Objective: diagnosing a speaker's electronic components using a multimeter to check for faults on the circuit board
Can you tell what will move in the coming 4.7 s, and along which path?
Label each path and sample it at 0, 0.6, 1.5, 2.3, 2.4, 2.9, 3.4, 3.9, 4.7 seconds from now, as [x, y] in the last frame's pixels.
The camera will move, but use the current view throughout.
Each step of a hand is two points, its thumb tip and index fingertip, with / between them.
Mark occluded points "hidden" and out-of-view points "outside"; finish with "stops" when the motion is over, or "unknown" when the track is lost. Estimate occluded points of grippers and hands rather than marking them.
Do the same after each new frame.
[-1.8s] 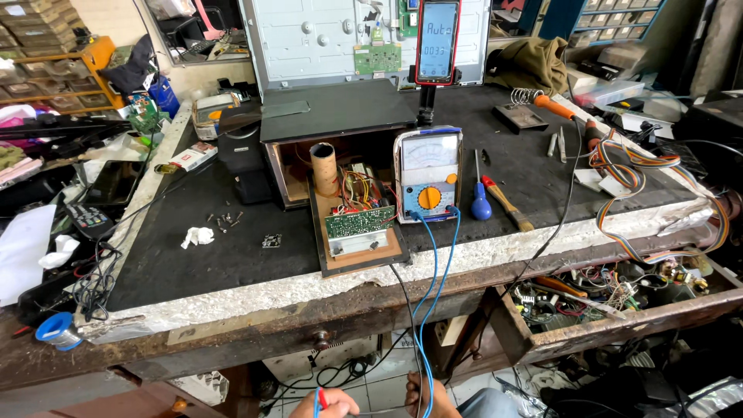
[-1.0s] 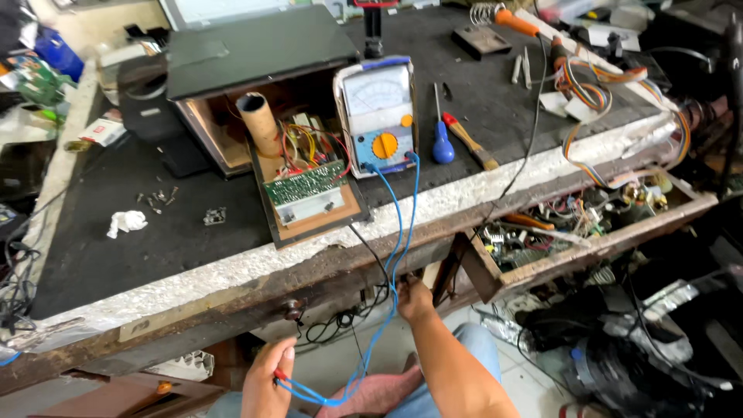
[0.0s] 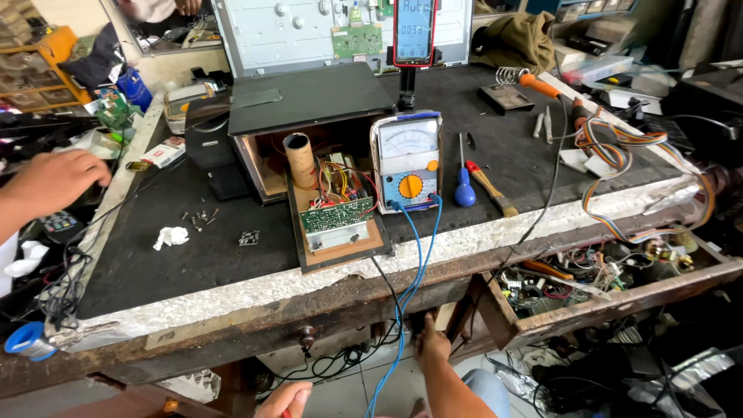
red multimeter probe: [287, 413] [308, 407] [311, 382] [430, 236] [405, 235] [417, 239] [367, 320] [345, 320] [264, 289]
black multimeter probe: hidden hidden hidden [273, 338] [298, 302] [309, 276] [340, 289] [398, 257] [467, 219]
black speaker power cord: [395, 297] [374, 321] stops
left hand: [310, 388]/[318, 387] [325, 371]/[337, 376] [332, 353]/[341, 359] [280, 319]/[296, 300] [297, 311]/[308, 290] [334, 248]/[325, 252] [355, 275]/[328, 272] [365, 312]/[374, 271] [279, 284]/[277, 289]
right hand: [427, 319]/[423, 337] [422, 184]/[411, 189] [388, 238]/[393, 227] [455, 225]/[433, 240] [458, 227]/[410, 223] [396, 238]/[410, 231] [374, 319]/[367, 299] [371, 323]/[360, 298] [468, 214]/[469, 218]

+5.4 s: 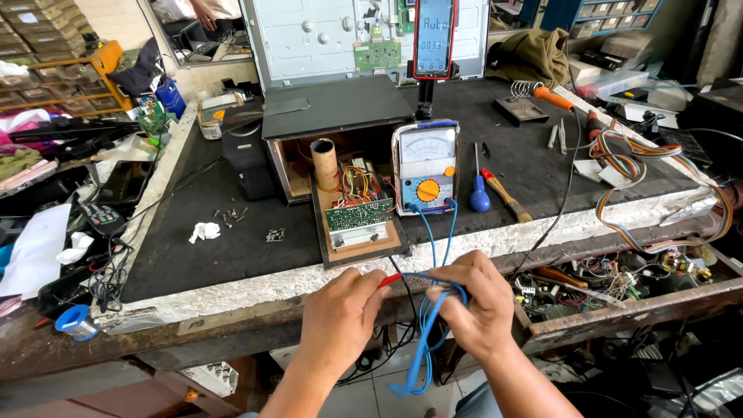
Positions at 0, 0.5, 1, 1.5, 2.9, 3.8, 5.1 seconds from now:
red multimeter probe: [387, 281] [338, 270] [364, 241] [360, 238] [444, 233] [432, 230] [431, 227]
black multimeter probe: [439, 282] [476, 228] [442, 230] [439, 231] [359, 242] stops
left hand: [386, 288]/[382, 278] [353, 255]/[346, 249] [377, 229]/[372, 228] [375, 228]/[373, 226] [377, 223]/[380, 215] [378, 225]/[378, 223] [379, 224]/[377, 223]
right hand: [431, 289]/[433, 267] [463, 224]/[464, 213] [417, 214]/[422, 218] [414, 215]/[421, 218] [425, 219]/[422, 210] [411, 217]/[413, 210] [407, 217]/[410, 209]

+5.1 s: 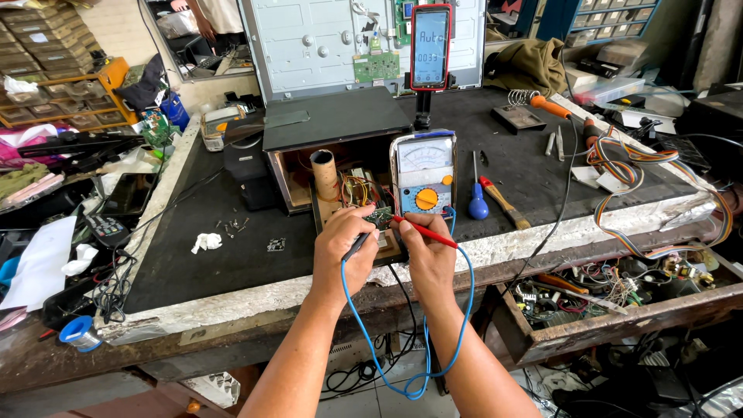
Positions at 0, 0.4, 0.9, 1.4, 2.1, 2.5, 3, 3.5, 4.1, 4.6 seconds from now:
red multimeter probe: [427, 232] [429, 234] [424, 237] [423, 235] [421, 236] [439, 255] [236, 286] [152, 286] [176, 287] [168, 288]
black multimeter probe: [355, 245] [357, 244] [357, 240] [358, 241] [359, 242] [394, 282] [250, 315] [182, 283] [196, 299] [185, 302]
left hand: [376, 230]/[375, 229] [376, 229]/[375, 228] [377, 230]/[376, 228] [379, 229]/[377, 226] [379, 229]/[378, 226] [405, 254]/[410, 231] [276, 268]/[279, 260] [173, 269]/[188, 268] [206, 268]/[218, 268] [200, 271]/[211, 270]
right hand: [404, 223]/[407, 215] [404, 223]/[407, 216] [398, 227]/[399, 220] [396, 229]/[397, 221] [395, 231]/[396, 222] [408, 254]/[410, 236] [448, 359]/[447, 365] [434, 339]/[433, 340] [429, 355]/[423, 351] [436, 333]/[434, 333]

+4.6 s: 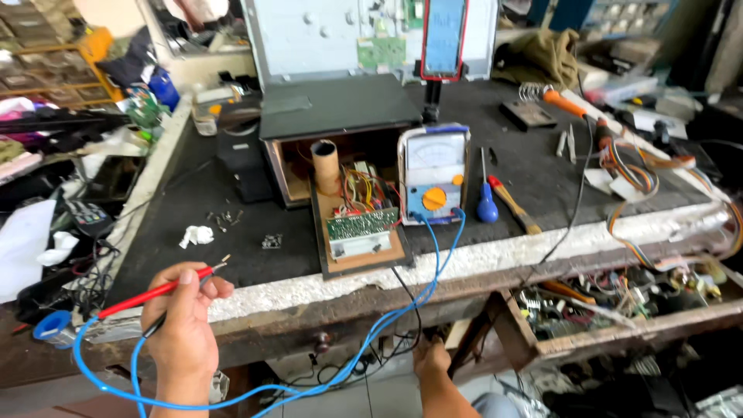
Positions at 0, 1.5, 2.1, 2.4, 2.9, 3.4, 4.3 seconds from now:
red multimeter probe: [153, 293] [314, 307] [475, 250] [448, 246] [445, 248] [443, 247] [440, 243]
black multimeter probe: [172, 309] [307, 334] [344, 287] [361, 271] [365, 263] stops
left hand: [190, 274]/[202, 272] [346, 312]/[339, 319] [374, 267]/[362, 260] [381, 248]/[375, 246] stops

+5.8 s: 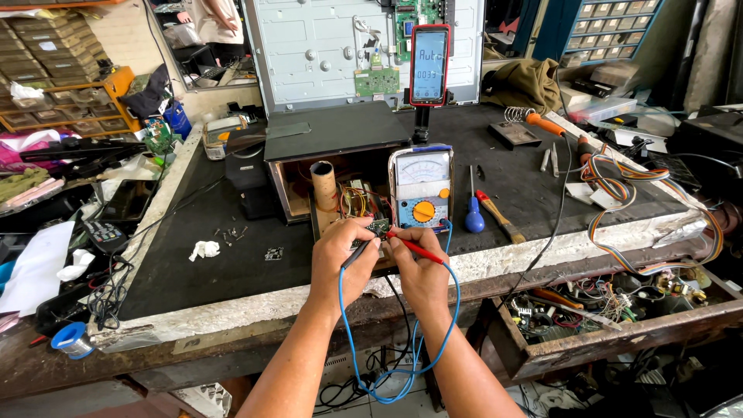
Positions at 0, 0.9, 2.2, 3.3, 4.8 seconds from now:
red multimeter probe: [418, 248] [418, 248] [418, 253] [435, 220] [410, 263]
right hand: [393, 240]/[397, 236] [392, 242]/[396, 237] [399, 248]/[402, 239] [423, 211]/[425, 206] [393, 252]/[397, 244]

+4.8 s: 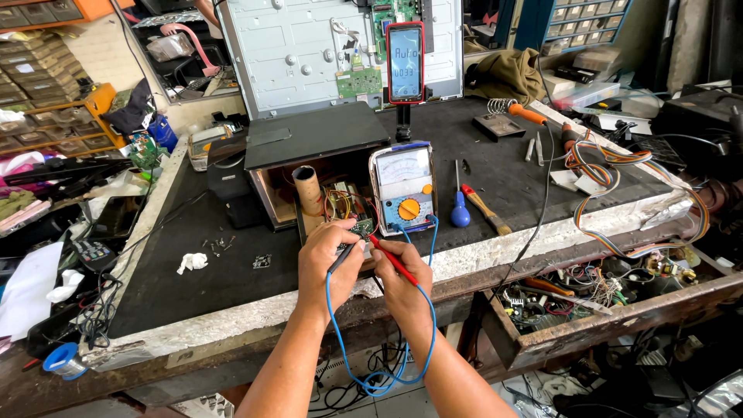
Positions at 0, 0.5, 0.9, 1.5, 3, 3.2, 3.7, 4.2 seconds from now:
black multimeter probe: [341, 257] [341, 257] [342, 256] [341, 257] [341, 257] [336, 260] [331, 279] [327, 276]
left hand: [361, 243]/[357, 241] [360, 243]/[357, 241] [360, 242]/[356, 240] [360, 243]/[357, 241] [360, 242]/[356, 240] [357, 243]/[353, 243] [343, 272]/[340, 272] [340, 270]/[340, 268]

